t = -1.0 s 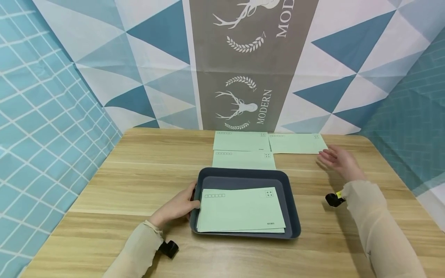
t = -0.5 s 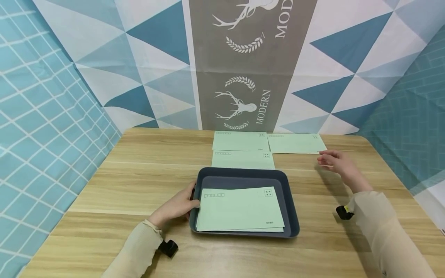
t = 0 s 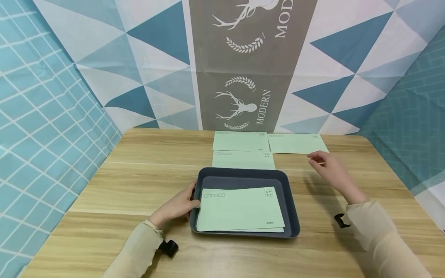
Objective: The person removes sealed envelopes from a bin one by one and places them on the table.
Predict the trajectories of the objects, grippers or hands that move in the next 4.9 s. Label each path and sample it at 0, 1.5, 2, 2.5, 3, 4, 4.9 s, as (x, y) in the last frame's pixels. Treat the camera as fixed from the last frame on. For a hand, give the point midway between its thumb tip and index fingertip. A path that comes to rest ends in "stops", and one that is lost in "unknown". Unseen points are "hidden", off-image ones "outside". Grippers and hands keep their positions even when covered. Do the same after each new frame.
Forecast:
light green envelope: (241, 208) (240, 209) (241, 209) (241, 208) (241, 206) (242, 202) (248, 197)
right hand: (307, 159) (267, 196) (266, 197) (267, 198) (268, 193) (272, 189) (278, 180)

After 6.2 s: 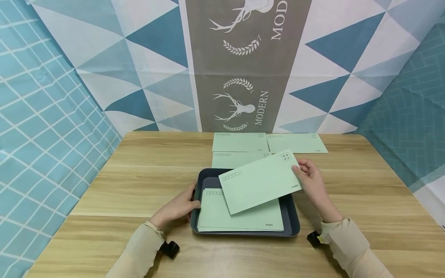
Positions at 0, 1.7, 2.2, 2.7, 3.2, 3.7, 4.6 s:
light green envelope: (261, 181) hidden hidden (311, 152) (307, 160) (306, 162) (304, 164)

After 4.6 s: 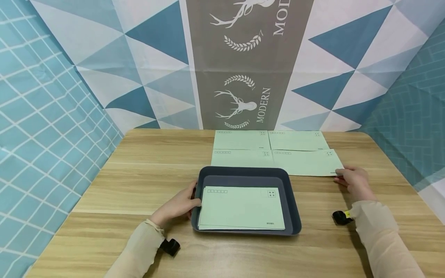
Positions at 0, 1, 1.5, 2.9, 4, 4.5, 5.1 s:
right hand: (337, 170) (335, 173) (335, 170) (283, 185) (267, 204) stops

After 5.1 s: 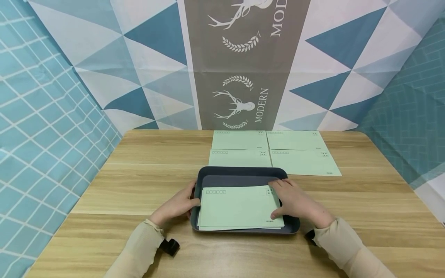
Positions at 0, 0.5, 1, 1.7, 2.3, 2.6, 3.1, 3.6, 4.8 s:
light green envelope: (241, 206) (241, 205) (242, 205) (245, 201) (245, 199) (244, 196) (243, 195) (243, 191) (264, 183)
right hand: (267, 201) (266, 200) (267, 195) (269, 189) (271, 189) (271, 187) (275, 190) (280, 188) (300, 166)

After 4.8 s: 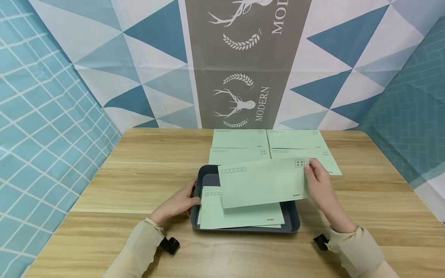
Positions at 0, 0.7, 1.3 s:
light green envelope: (265, 182) (291, 183) (323, 179)
right hand: (301, 165) (331, 165) (364, 168)

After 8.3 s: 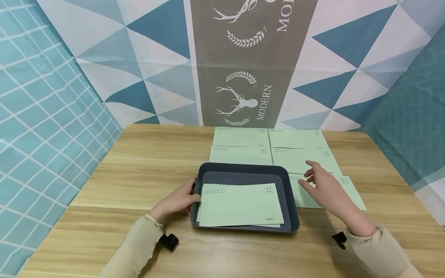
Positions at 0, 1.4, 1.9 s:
right hand: (299, 173) (273, 185) (273, 189)

